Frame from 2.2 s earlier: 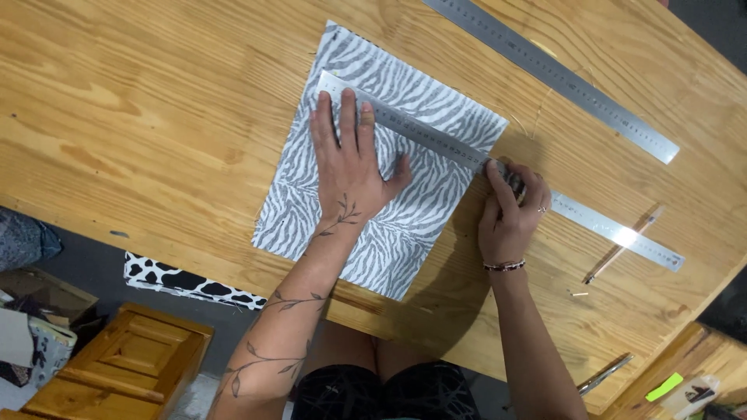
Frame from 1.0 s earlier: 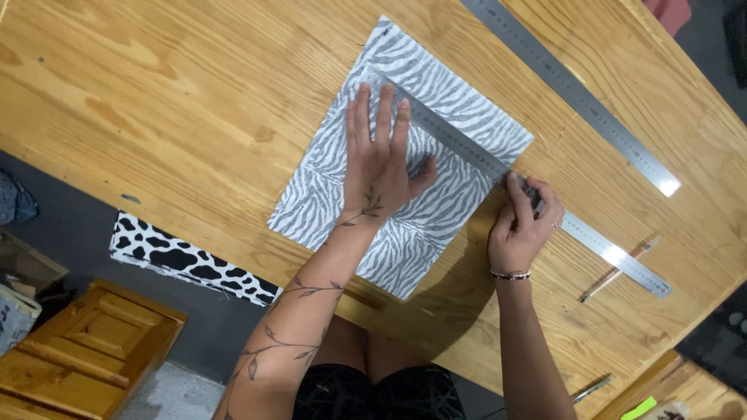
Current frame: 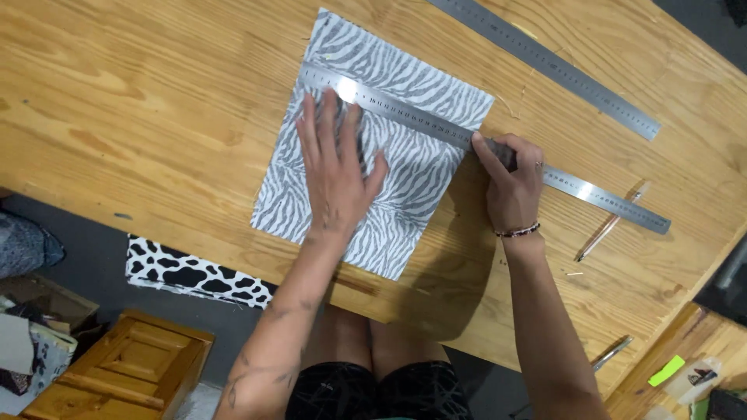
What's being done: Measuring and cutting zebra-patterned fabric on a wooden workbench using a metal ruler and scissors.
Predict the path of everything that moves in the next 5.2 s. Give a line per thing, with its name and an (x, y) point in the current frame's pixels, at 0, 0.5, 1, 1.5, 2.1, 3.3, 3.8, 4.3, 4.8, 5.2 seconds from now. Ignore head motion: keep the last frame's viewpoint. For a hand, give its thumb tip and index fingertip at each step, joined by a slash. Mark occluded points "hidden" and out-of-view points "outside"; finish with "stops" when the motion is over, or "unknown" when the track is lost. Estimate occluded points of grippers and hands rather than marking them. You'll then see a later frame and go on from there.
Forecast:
grey zebra-print fabric piece: (373, 146) (373, 146) (373, 146) (373, 146) (373, 146) (373, 146) (373, 146) (373, 146) (373, 146) (356, 132)
shorter steel ruler: (484, 147) (449, 220) (407, 265) (399, 259) (397, 257) (392, 256) (381, 258) (368, 263) (378, 264) (455, 192)
left hand: (378, 145)/(355, 103) (396, 237)/(371, 191) (338, 248)/(282, 214) (350, 245)/(274, 211) (350, 238)/(277, 209) (354, 238)/(277, 206) (352, 243)/(268, 212) (333, 245)/(259, 211) (331, 254)/(263, 211) (368, 234)/(329, 194)
right hand: (493, 152)/(474, 138) (461, 226)/(434, 206) (426, 264)/(403, 248) (414, 261)/(397, 247) (411, 264)/(400, 253) (410, 261)/(398, 252) (407, 260)/(398, 252) (400, 262)/(394, 250) (399, 255)/(395, 238) (455, 199)/(459, 177)

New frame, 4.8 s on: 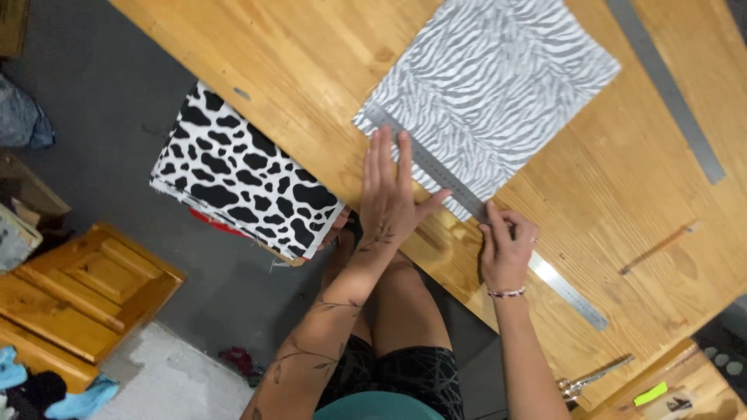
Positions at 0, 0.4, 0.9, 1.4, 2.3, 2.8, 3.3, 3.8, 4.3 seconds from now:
grey zebra-print fabric piece: (488, 93) (503, 94) (505, 123) (500, 148) (532, 190) (537, 201) (525, 191) (496, 176) (532, 186)
shorter steel ruler: (486, 216) (561, 170) (627, 154) (638, 152) stops
metal scissors: (589, 379) (589, 379) (589, 379) (589, 379) (583, 366) (565, 319) (579, 301) stops
left hand: (453, 191)/(402, 131) (484, 185)/(476, 133) (466, 212)/(497, 168) (500, 190)/(510, 143) (490, 280)/(506, 240) (472, 301)/(485, 261) (469, 252)/(472, 207) (419, 216)/(443, 187) (517, 225)/(522, 166)
right hand: (484, 220)/(490, 201) (565, 179)/(579, 159) (619, 137)/(635, 120) (633, 226)/(652, 221) (556, 370)/(561, 376) (550, 335)/(560, 340) (593, 323)/(601, 316) (590, 279)/(593, 278) (566, 204)/(575, 202)

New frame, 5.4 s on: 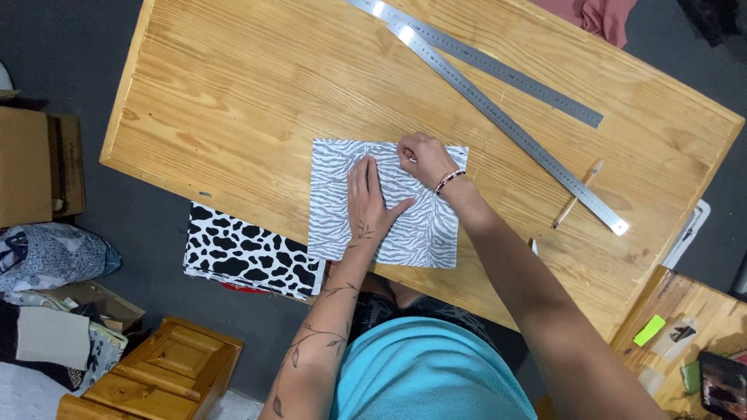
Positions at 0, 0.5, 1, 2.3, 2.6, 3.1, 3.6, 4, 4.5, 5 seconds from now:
grey zebra-print fabric piece: (386, 203) (386, 203) (386, 203) (394, 210) (408, 216) (433, 257) (402, 229) (416, 257) (452, 253) (448, 236)
metal scissors: (535, 247) (535, 247) (535, 247) (530, 273) (523, 274) (522, 283) (511, 289) (491, 285) (469, 312) (423, 330)
left hand: (413, 198)/(374, 158) (426, 199)/(385, 158) (419, 193)/(389, 160) (427, 218)/(417, 167) (424, 199)/(393, 159) (432, 295)/(453, 236) (421, 230)/(433, 220) (444, 244)/(437, 197) (468, 238)/(445, 197) (368, 259)/(359, 255)
right hand: (400, 158)/(403, 157) (400, 159)/(399, 156) (399, 156)/(400, 155) (527, 283)/(549, 277) (524, 299)/(537, 298) (512, 306)/(524, 311) (488, 303)/(496, 316) (466, 298)/(470, 309) (452, 315)/(454, 328) (404, 343)/(416, 352)

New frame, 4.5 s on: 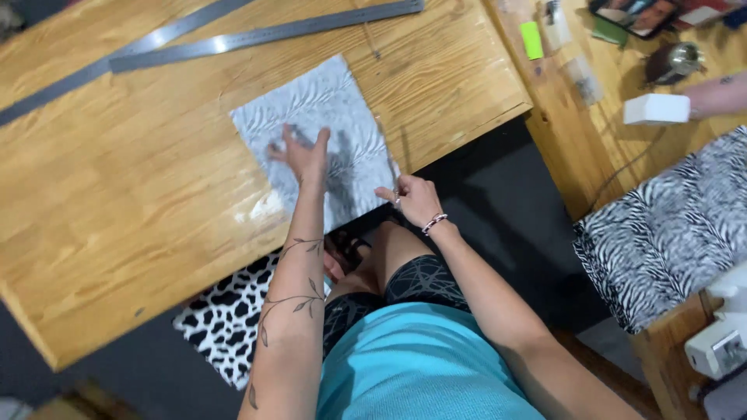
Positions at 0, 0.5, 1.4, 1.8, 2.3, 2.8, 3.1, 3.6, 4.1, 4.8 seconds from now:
grey zebra-print fabric piece: (317, 149) (324, 146) (342, 132) (345, 134) (347, 136) (343, 140) (343, 143) (341, 149) (339, 151) (332, 158)
metal scissors: (393, 175) (387, 227) (386, 244) (384, 240) (383, 241) (378, 238) (372, 240) (364, 239) (359, 241) (353, 240)
left hand: (330, 131)/(285, 125) (306, 228)/(299, 233) (356, 220)/(355, 218) (357, 220)/(358, 218) (357, 222)/(358, 220) (361, 229)/(361, 227) (358, 233)/(357, 232) (359, 241)/(359, 240) (354, 246)/(353, 244) (349, 262)/(349, 258)
right hand: (375, 188)/(397, 198) (380, 248)/(401, 245) (390, 271)/(406, 267) (388, 266)/(406, 263) (383, 264)/(405, 263) (382, 263)/(396, 262) (372, 265)/(395, 264) (365, 263)/(387, 262) (359, 268)/(382, 265) (349, 260)/(378, 260)

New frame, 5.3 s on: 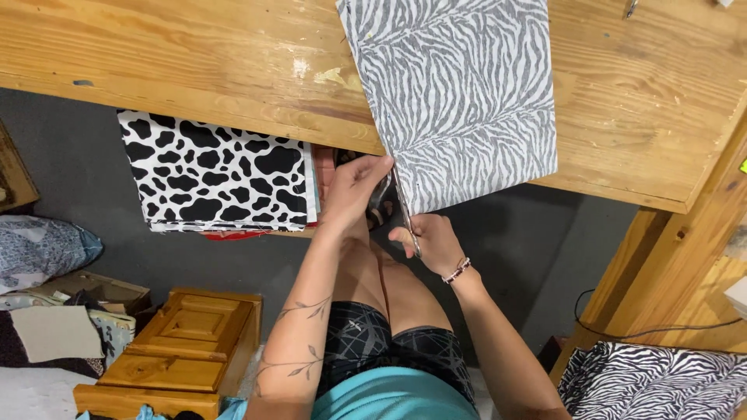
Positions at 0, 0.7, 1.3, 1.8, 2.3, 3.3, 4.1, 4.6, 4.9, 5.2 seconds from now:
metal scissors: (405, 210) (393, 187) (385, 179) (384, 171) (383, 171) (372, 146) (363, 124) (353, 115) (348, 106) (342, 87)
thin zebra fabric strip: (389, 177) (379, 179) (375, 175) (372, 175) (372, 180) (371, 167) (373, 157) stops
left hand: (391, 158)/(396, 164) (376, 156)/(380, 166) (371, 153)/(374, 162) (365, 157)/(367, 167) (367, 161)/(368, 170) (362, 166)/(366, 171) (359, 164)/(363, 172) (351, 164)/(351, 178) (352, 164)/(352, 179) (358, 167)/(357, 180)
right hand: (383, 226)/(411, 252) (373, 204)/(399, 225) (363, 199)/(394, 220) (361, 188)/(383, 210) (362, 190)/(387, 209) (352, 164)/(383, 188) (343, 143)/(375, 171) (333, 138)/(370, 164) (331, 132)/(365, 159) (323, 113)/(358, 145)

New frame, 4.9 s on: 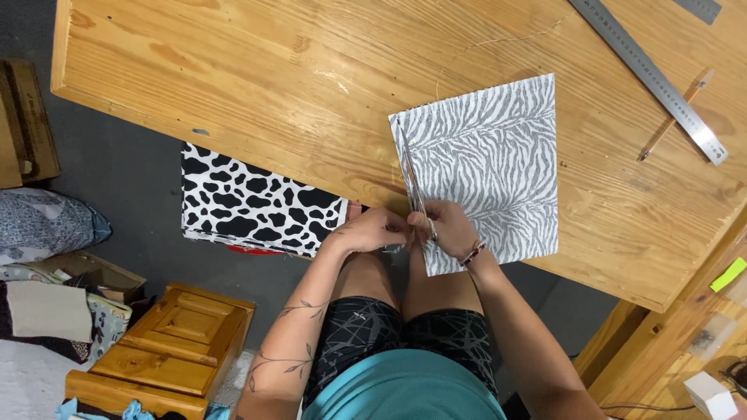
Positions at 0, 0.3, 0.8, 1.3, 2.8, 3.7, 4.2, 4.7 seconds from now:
metal scissors: (417, 190) (416, 176) (414, 178) (410, 166) (482, 92) (544, 175) (555, 154) (559, 136)
thin zebra fabric strip: (412, 216) (411, 217) (412, 217) (411, 218) (398, 125) (402, 152) stops
left hand: (410, 236)/(405, 246) (411, 236)/(405, 243) (411, 237)/(409, 238) (412, 239)/(413, 236) (394, 131)/(387, 113) (396, 21)/(389, 23) (315, 82)/(298, 86) (429, 195)/(422, 99)
right hand: (400, 210)/(421, 233) (398, 195)/(417, 221) (395, 195)/(417, 220) (395, 186)/(419, 214) (444, 110)/(456, 138) (523, 174)/(537, 212) (539, 204)/(565, 190) (493, 133)/(493, 138)

